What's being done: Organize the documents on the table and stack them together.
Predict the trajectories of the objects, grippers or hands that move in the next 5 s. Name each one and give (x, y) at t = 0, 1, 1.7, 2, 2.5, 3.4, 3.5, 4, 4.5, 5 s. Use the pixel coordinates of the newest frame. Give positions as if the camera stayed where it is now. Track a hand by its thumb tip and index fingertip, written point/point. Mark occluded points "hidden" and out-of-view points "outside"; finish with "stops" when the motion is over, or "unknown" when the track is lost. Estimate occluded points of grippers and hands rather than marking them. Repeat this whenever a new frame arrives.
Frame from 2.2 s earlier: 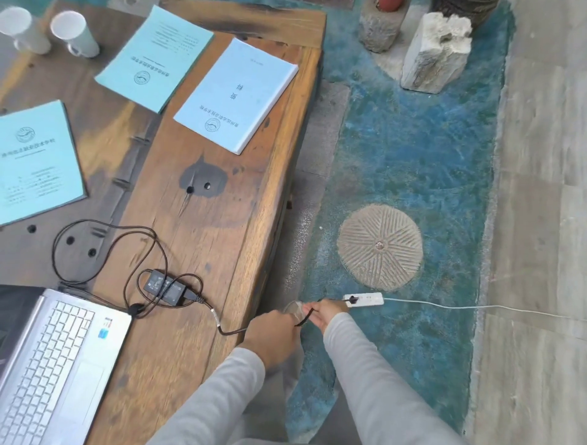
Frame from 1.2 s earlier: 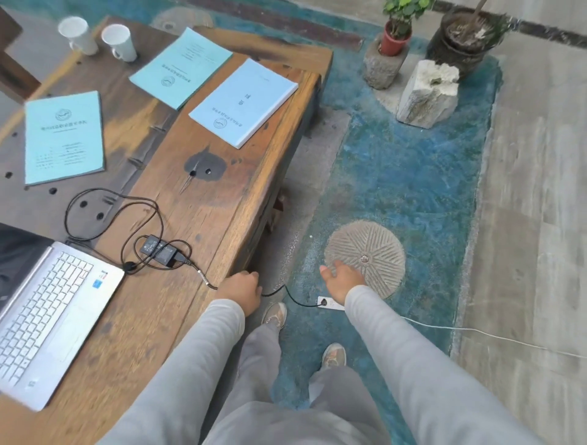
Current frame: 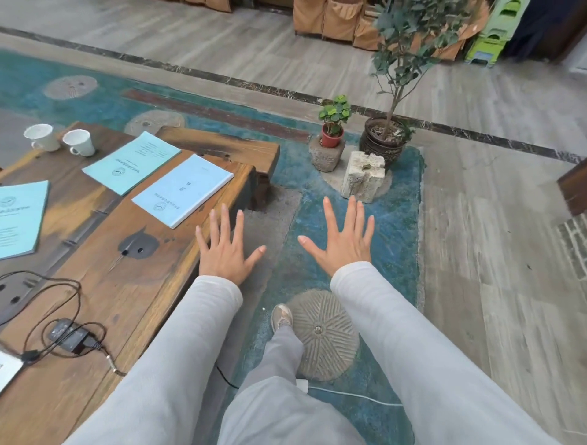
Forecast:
thick light blue booklet: (182, 190) (184, 186) (192, 207) (196, 211) (181, 212) (143, 259) (144, 262) (143, 273) (146, 277) (150, 283)
left hand: (263, 244)/(236, 212) (191, 165)/(166, 180) (187, 179)/(192, 183) (191, 178)/(192, 183) (161, 169)/(149, 168) (89, 256)/(93, 258) (89, 259)/(92, 264) (81, 274)/(86, 278) (83, 277)/(88, 280) (11, 231)/(0, 244)
right hand: (304, 234)/(332, 199) (195, 153)/(194, 141) (175, 163)/(166, 161) (175, 168)/(165, 164) (165, 175)/(179, 181) (126, 209)/(122, 209) (126, 210)/(121, 210) (125, 220)/(118, 225) (127, 223)/(121, 221) (56, 205)/(63, 196)

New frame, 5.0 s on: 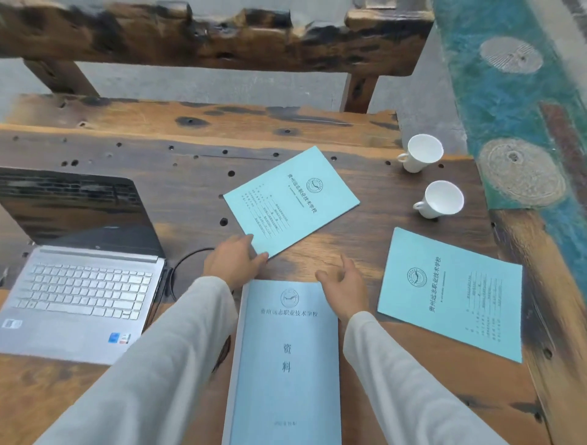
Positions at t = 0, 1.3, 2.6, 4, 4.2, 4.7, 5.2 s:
teal booklet: (291, 201) (301, 206) (285, 361) (284, 353) (283, 351) (275, 349) (275, 349)
left hand: (265, 252)/(251, 243) (289, 169)/(284, 181) (235, 357)/(233, 357) (235, 351)/(234, 338) (236, 355)/(230, 338) (358, 345)/(333, 319) (467, 332)/(448, 331)
right hand: (318, 272)/(341, 253) (324, 216)/(311, 220) (327, 369)/(331, 352) (321, 358)/(331, 357) (323, 357)/(333, 358) (420, 326)/(419, 321) (477, 260)/(469, 255)

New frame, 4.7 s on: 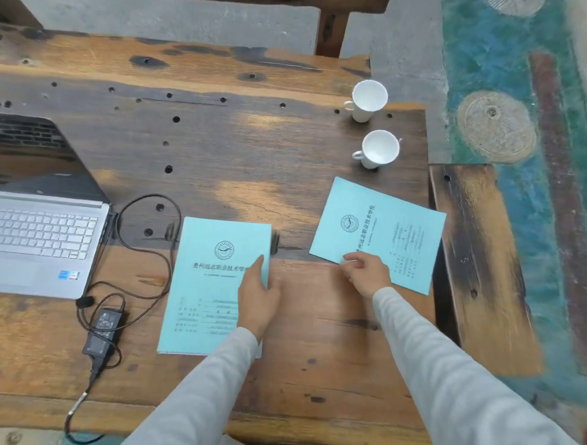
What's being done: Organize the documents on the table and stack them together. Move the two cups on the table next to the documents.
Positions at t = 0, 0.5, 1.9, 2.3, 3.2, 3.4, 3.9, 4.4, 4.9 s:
teal booklet: (379, 234) (374, 235) (290, 285) (235, 292) (223, 283) (224, 286) (223, 286) (212, 277) (212, 277)
left hand: (278, 278)/(261, 258) (378, 269)/(367, 270) (254, 270)/(267, 274) (193, 284)/(194, 274) (173, 282)/(178, 273) (172, 283)/(176, 271) (172, 286)/(178, 273) (245, 241)/(243, 225) (346, 170)/(341, 151)
right hand: (340, 264)/(341, 261) (402, 207)/(399, 204) (327, 276)/(320, 282) (273, 291)/(272, 288) (253, 289)/(257, 284) (253, 292)/(257, 282) (252, 297)/(260, 288) (323, 250)/(336, 240) (373, 175)/(396, 159)

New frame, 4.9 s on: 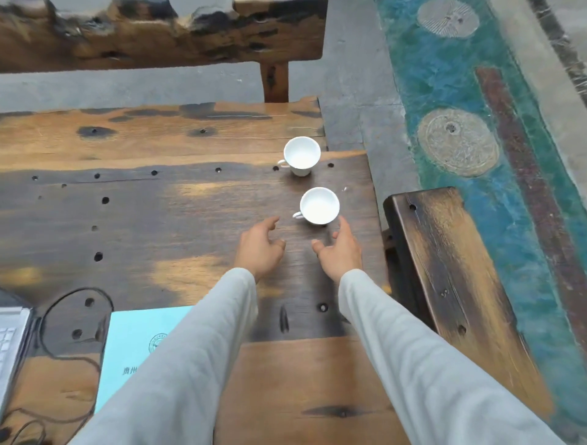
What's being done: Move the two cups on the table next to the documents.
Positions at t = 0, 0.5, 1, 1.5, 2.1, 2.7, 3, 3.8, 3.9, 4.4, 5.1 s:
white cup: (318, 206) (317, 212) (289, 304) outside outside outside stops
white cup: (301, 155) (301, 155) (301, 155) (301, 155) (301, 155) (301, 155) (301, 155) (301, 155) (301, 155) (297, 160) (296, 249)
left hand: (282, 241)/(276, 218) (302, 238)/(307, 205) (291, 359)/(282, 309) outside outside outside outside (299, 175)/(267, 155) (296, 174)/(271, 153) (293, 188)/(289, 158) (311, 303)/(298, 252)
right hand: (314, 240)/(338, 217) (310, 231)/(331, 204) (278, 339)/(296, 284) outside/(264, 436) outside outside outside/(309, 388) (313, 178)/(335, 145) (309, 176)/(330, 142) (292, 180)/(311, 141) (292, 282)/(300, 225)

